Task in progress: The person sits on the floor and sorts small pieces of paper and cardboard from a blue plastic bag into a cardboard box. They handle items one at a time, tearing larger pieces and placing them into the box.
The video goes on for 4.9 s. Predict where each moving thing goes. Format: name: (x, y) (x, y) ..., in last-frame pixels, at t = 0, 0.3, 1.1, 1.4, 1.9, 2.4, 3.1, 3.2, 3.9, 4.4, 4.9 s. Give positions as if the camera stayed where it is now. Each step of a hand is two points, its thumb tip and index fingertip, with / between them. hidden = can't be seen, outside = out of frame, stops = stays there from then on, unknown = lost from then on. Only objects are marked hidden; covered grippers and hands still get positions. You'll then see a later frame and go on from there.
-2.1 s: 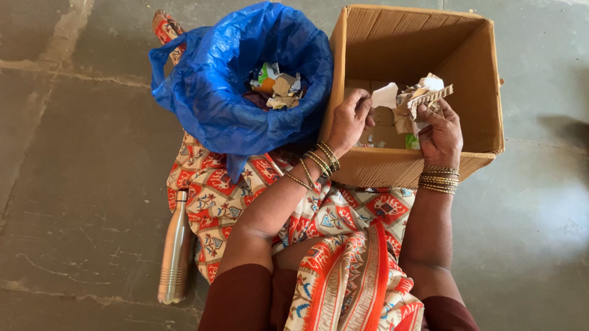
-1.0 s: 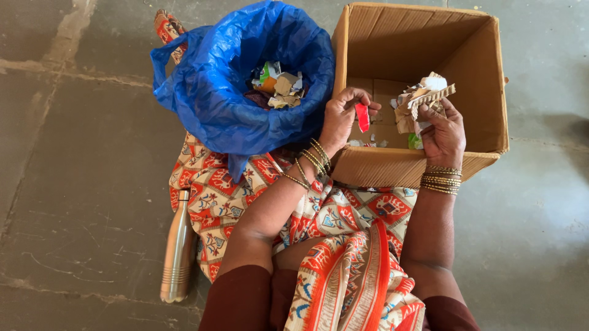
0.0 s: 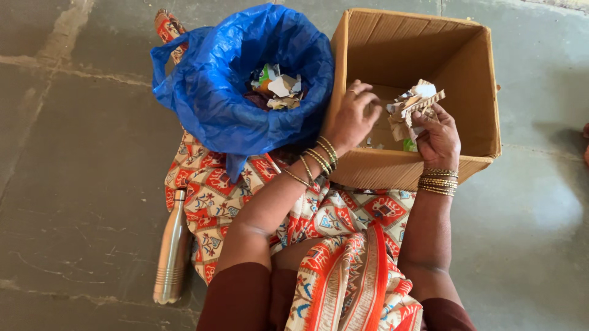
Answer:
yellow Mega Saver packaging scrap: hidden hidden hidden hidden (400, 103) (390, 112) (377, 99) (362, 99) (326, 97) (320, 99) (315, 101)
corrugated cardboard strip: (424, 102) (420, 104) (413, 104) (406, 108) (423, 100) (425, 99) (428, 97) (427, 97) stops
left hand: (380, 108)/(375, 104) (385, 112)/(384, 106) (389, 116)/(386, 103) (390, 121)/(388, 109) (379, 108)/(381, 111) (380, 110)/(377, 111) (357, 102)/(360, 104) (343, 102)/(346, 104) (310, 102)/(311, 105) (304, 99)/(304, 98) (299, 92)/(300, 91)
right hand: (419, 112)/(421, 98) (414, 116)/(416, 101) (408, 116)/(411, 100) (403, 122)/(403, 102) (417, 110)/(422, 97) stops

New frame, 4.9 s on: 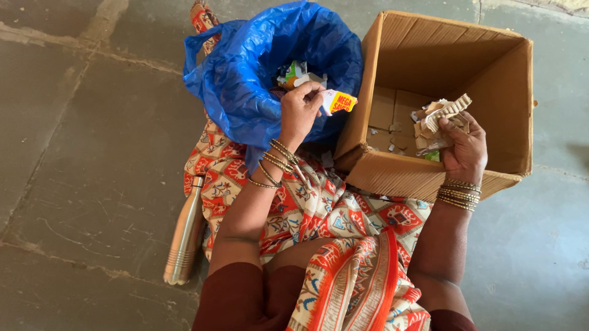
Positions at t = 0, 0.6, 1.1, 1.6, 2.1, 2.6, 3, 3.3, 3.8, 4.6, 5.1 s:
bunch of torn cardboard and paper scraps: (436, 123) (436, 123) (437, 123) (437, 123) (437, 125) (428, 123) (420, 129) (418, 131) (422, 130) (420, 128) (419, 126)
yellow Mega Saver packaging scrap: (339, 102) (333, 99) (328, 83) (321, 77) (316, 87) (312, 97) stops
tan and white card scrap: hidden hidden hidden hidden hidden hidden hidden hidden (406, 124) (405, 111) (361, 94)
corrugated cardboard strip: (450, 109) (450, 109) (451, 108) (450, 109) (448, 111) (434, 115) (419, 124) (418, 124) (423, 123) stops
left hand: (323, 92)/(324, 90) (318, 89)/(320, 88) (315, 94)/(316, 93) (310, 90)/(312, 89) (307, 94)/(301, 84) (400, 117)/(400, 105) (407, 123)/(404, 121) (405, 125)/(403, 122) (401, 117)/(396, 115) (395, 113)/(397, 95) (355, 100)/(355, 82)
right hand: (446, 118)/(452, 106) (446, 119)/(452, 106) (447, 119)/(454, 105) (447, 118)/(453, 106) (444, 120)/(452, 108) (429, 127)/(435, 116) (418, 135)/(420, 124) (418, 135)/(419, 123) (423, 132)/(427, 120) stops

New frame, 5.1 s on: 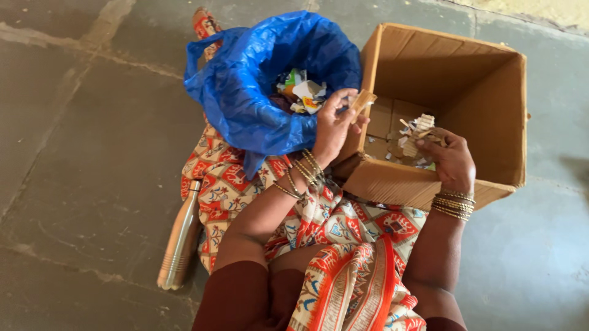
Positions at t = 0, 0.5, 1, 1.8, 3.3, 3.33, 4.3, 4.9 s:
tan and white card scrap: (362, 102) (320, 99) (311, 102) (303, 104) (303, 93) (303, 93) hidden hidden
left hand: (355, 109)/(356, 91) (320, 107)/(315, 95) (314, 107)/(307, 96) (301, 100)/(303, 93) (297, 90)/(300, 85) (296, 90)/(299, 86) (383, 141)/(377, 135) (406, 148)/(404, 140)

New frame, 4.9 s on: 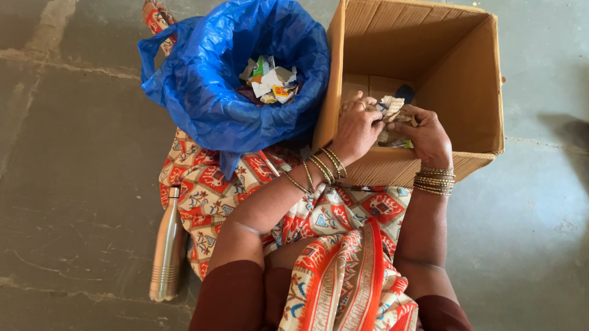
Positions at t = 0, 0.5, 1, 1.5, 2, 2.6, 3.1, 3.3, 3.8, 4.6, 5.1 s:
corrugated cardboard strip: (392, 109) (371, 101) (355, 112) (319, 113) hidden hidden hidden hidden hidden hidden hidden
small brown cardboard strip: hidden hidden hidden hidden hidden hidden (372, 118) (365, 113) (348, 110) hidden hidden
left hand: (383, 126)/(380, 119) (368, 110)/(367, 109) (348, 116)/(348, 112) (314, 110)/(318, 106) (309, 106)/(312, 97) (370, 131)/(372, 120) (360, 121)/(356, 122) (351, 119)/(350, 119) (335, 116)/(334, 114) (270, 95)/(266, 78) (376, 116)/(373, 112)
right hand: (390, 126)/(389, 110) (391, 127)/(392, 113) (391, 127)/(392, 112) (392, 124)/(393, 110) (393, 124)/(393, 111) (393, 125)/(393, 112) (396, 122)/(396, 108) (395, 122)/(396, 110) (394, 120)/(396, 108) (395, 118)/(396, 108) (401, 129)/(403, 115)

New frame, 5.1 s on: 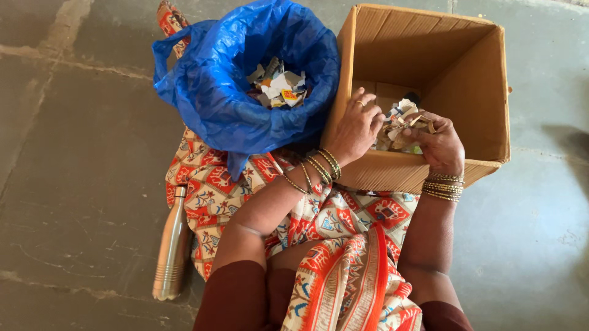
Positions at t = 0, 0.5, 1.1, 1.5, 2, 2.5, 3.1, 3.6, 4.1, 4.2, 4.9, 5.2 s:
bunch of torn cardboard and paper scraps: (404, 123) (405, 123) (403, 122) (403, 122) (404, 124) (402, 126) (399, 130) (398, 129) (399, 127) (398, 129) (401, 133) (402, 135)
blue, white and orange printed scrap: (392, 114) (381, 111) (318, 101) (310, 100) hidden hidden hidden hidden hidden hidden hidden hidden
red scrap with brown backing: hidden hidden hidden hidden hidden (398, 113) (388, 106) (357, 118) (326, 101) (319, 97) hidden hidden
left hand: (382, 118)/(379, 114) (367, 113)/(365, 115) (302, 109)/(308, 107) (295, 108)/(300, 107) (291, 105)/(280, 88) (382, 120)/(377, 118) (379, 114)/(380, 107) (346, 125)/(350, 114) (327, 115)/(322, 92) (321, 111)/(315, 88) (386, 127)/(385, 119) (390, 128)/(388, 122)
right hand: (406, 132)/(409, 119) (406, 130)/(408, 116) (406, 127)/(408, 114) (406, 125)/(408, 113) (405, 130)/(407, 118) (400, 133)/(402, 121) (398, 134)/(399, 118) (399, 134)/(399, 120) (400, 131)/(401, 118) (399, 133)/(399, 120) (395, 147)/(396, 137) (392, 148)/(392, 139)

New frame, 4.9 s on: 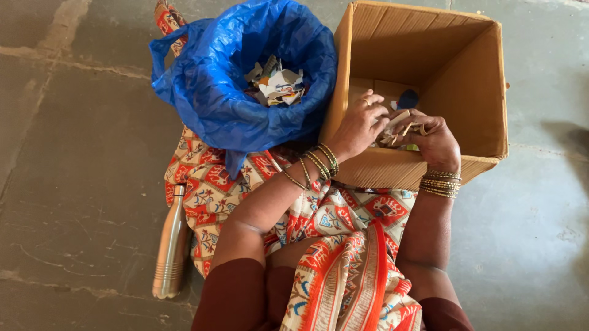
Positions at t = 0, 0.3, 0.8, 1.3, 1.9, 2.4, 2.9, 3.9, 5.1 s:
bunch of torn cardboard and paper scraps: (401, 128) (402, 129) (401, 130) (399, 131) (400, 126) (401, 124) (409, 117) (410, 120) (416, 116)
pale grey-brown card scrap: (398, 118) (397, 117) (392, 119) (387, 119) (368, 102) hidden hidden hidden hidden
left hand: (387, 121)/(385, 114) (391, 123)/(388, 117) (391, 113)/(381, 112) (382, 111)/(380, 115) (359, 97)/(365, 101) (309, 86)/(304, 76) (390, 126)/(384, 122) (373, 111)/(369, 110) (390, 140)/(397, 114)
right hand: (396, 141)/(397, 132) (392, 143)/(392, 133) (392, 144)/(392, 134) (390, 143)/(392, 132) (398, 129)/(398, 115) (399, 127)/(401, 112) (406, 123)/(409, 111) (407, 122)/(410, 111) (412, 114)/(415, 102)

